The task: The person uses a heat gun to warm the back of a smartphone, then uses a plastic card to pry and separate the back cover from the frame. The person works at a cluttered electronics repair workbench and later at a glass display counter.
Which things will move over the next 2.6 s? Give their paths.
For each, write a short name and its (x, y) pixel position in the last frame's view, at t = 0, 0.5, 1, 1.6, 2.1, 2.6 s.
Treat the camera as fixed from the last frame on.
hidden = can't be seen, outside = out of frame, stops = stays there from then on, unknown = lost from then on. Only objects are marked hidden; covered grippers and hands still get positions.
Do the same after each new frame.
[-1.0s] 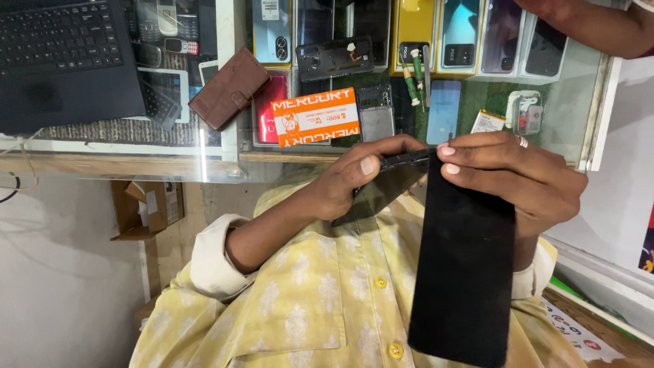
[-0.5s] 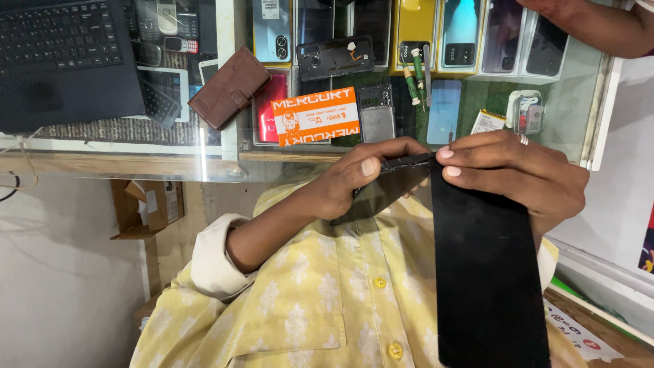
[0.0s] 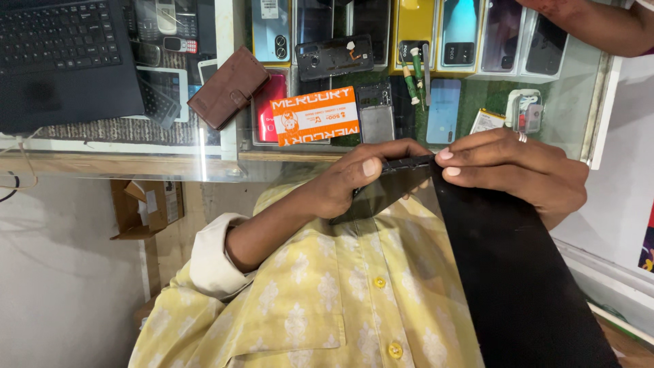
thin black screen panel: (508, 261) (493, 263) (477, 260) (486, 258) (487, 257) (522, 256)

